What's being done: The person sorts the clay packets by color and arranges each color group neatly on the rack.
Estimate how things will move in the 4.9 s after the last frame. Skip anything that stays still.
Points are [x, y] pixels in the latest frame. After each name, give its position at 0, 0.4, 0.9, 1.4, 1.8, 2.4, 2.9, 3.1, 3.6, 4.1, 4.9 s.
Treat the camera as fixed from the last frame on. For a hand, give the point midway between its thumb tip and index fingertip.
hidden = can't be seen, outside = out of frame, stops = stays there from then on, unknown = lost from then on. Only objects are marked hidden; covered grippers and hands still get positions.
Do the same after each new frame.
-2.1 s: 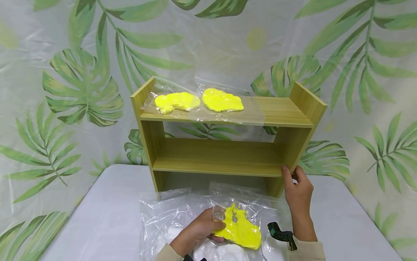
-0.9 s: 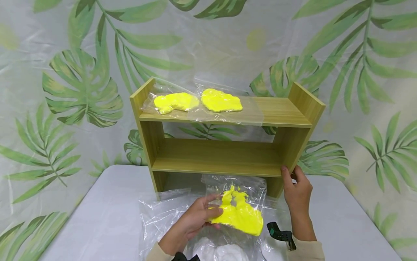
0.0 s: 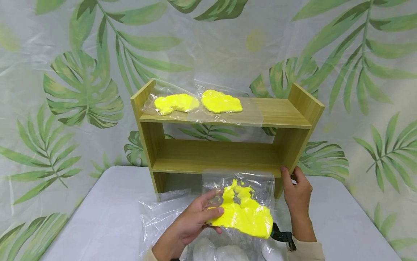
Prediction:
bag of ragged yellow clay: [242, 212] [242, 211] [242, 207] [253, 180] [262, 146] [268, 91] [274, 80] [276, 80] [271, 98] [271, 107] [267, 107]
left hand: [228, 201] [226, 198] [222, 191] [230, 162] [234, 125] [250, 75] [260, 63] [265, 65] [262, 85] [258, 98] [239, 97]

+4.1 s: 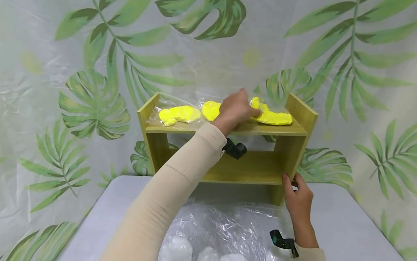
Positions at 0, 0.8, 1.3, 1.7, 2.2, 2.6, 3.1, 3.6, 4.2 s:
left hand: [255, 107] [236, 106] [224, 115] [207, 146] [189, 177] [174, 200] [162, 201] [159, 215] [154, 241]

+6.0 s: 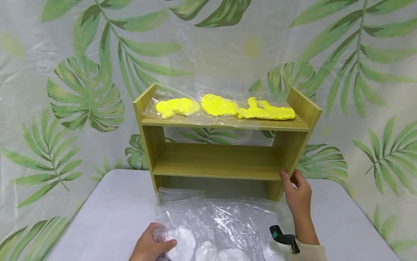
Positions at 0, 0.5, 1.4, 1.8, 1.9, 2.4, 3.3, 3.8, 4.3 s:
bag of round white clay: [180, 241] [177, 241] [177, 241] [176, 241] [176, 241] [176, 238] [186, 236] [194, 226] [202, 213]
left hand: [173, 233] [174, 236] [172, 237] [172, 236] [172, 237] [171, 233] [177, 227] [182, 217] [192, 207]

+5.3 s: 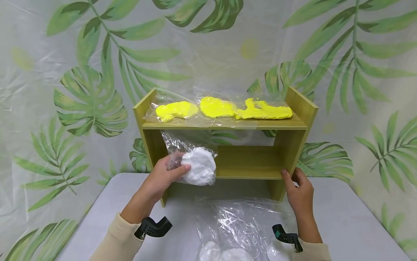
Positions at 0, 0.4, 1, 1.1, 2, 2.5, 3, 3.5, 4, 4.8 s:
bag of round white clay: [197, 165] [193, 158] [187, 161] [186, 161] [184, 161] stops
left hand: [193, 161] [191, 153] [184, 154] [183, 154] [179, 150] [189, 167] [188, 165] [191, 189] [191, 220] [203, 249]

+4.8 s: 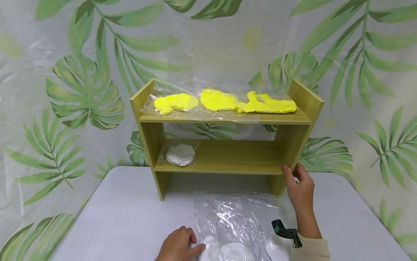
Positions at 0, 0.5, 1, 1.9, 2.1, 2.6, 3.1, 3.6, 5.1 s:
bag of oval white clay: [209, 247] [209, 247] [210, 247] [211, 245] [210, 245] [208, 243] [208, 242] [208, 239] [213, 238]
left hand: [202, 244] [204, 248] [209, 250] [211, 245] [211, 246] [211, 240] [212, 238] [207, 227] [208, 222]

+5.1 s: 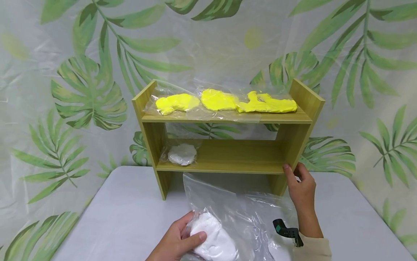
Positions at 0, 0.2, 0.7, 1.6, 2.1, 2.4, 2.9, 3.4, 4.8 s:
bag of oval white clay: [214, 236] [217, 236] [221, 228] [224, 185] [231, 151] [223, 146] [210, 150] [207, 155] [209, 162]
left hand: [209, 221] [213, 222] [219, 210] [220, 171] [229, 142] [221, 135] [207, 143] [199, 151] [207, 158]

